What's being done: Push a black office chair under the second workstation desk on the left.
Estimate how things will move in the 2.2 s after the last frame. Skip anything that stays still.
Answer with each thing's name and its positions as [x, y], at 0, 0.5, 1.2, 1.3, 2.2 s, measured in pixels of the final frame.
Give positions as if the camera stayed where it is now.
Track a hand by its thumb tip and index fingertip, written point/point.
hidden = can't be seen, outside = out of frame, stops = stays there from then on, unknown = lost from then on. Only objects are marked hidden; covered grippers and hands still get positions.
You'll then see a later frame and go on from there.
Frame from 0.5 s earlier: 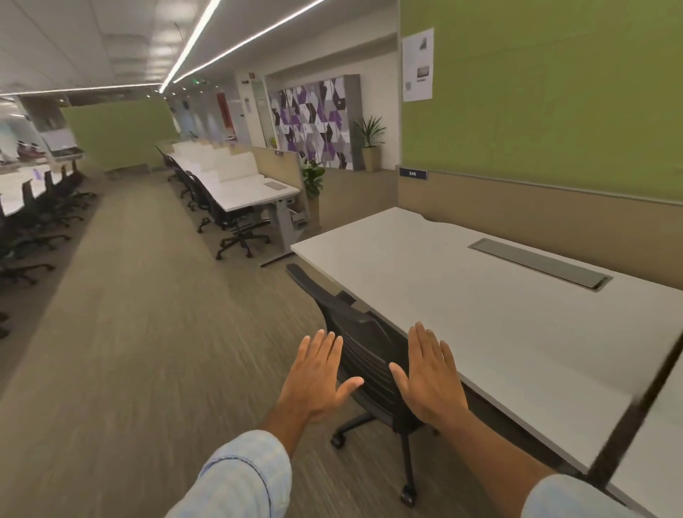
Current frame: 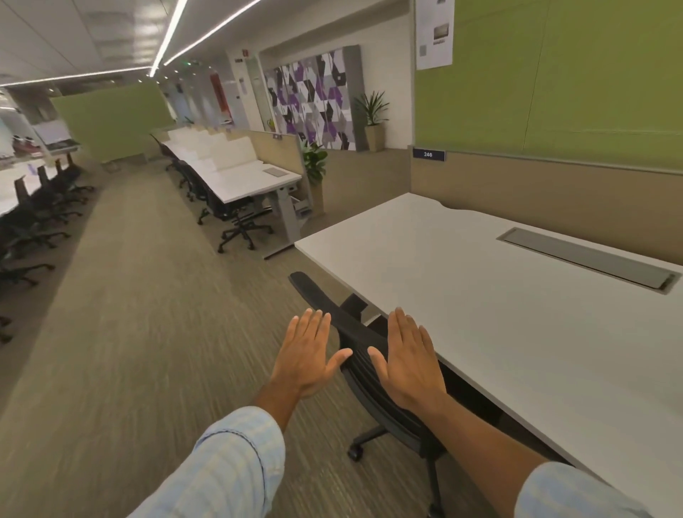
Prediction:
black office chair: [379, 379] [365, 365] [373, 359] [374, 355] [383, 350]
left hand: [347, 347]/[324, 312] [322, 297]/[319, 275] [331, 286]/[338, 281] [334, 282]/[345, 279] [346, 281]/[356, 276]
right hand: [370, 345]/[391, 313] [340, 320]/[373, 303] [354, 313]/[396, 323] [356, 308]/[397, 321] [368, 300]/[411, 303]

